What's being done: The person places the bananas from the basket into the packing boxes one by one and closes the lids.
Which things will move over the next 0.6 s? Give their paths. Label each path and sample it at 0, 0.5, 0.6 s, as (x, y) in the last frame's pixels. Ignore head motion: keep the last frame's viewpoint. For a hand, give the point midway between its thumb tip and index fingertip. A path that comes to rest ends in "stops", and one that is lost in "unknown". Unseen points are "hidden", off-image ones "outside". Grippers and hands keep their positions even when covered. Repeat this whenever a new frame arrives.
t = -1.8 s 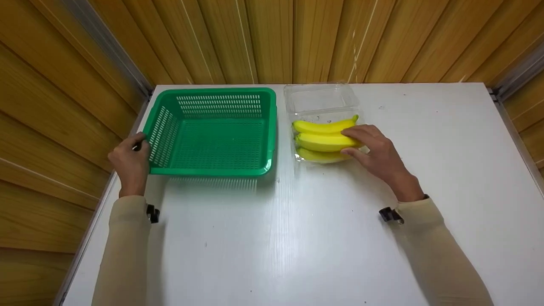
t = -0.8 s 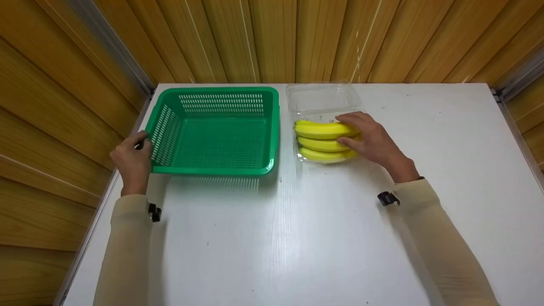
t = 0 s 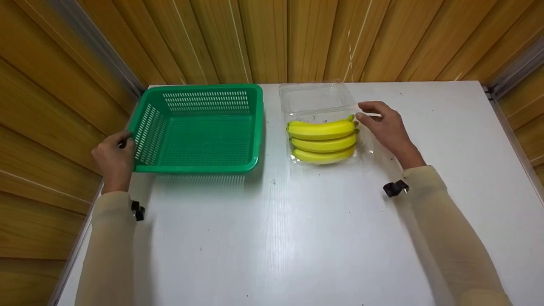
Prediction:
left hand: (134, 137) (134, 133) (139, 127)

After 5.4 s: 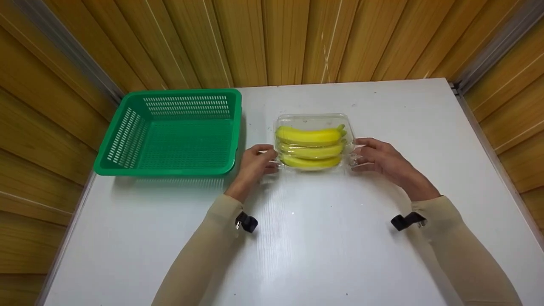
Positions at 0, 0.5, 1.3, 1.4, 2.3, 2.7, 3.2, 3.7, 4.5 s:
left hand: (279, 153) (280, 154) (281, 157) (281, 159) (281, 164) stops
right hand: (360, 149) (357, 153) (359, 156) (358, 158) (357, 162) stops

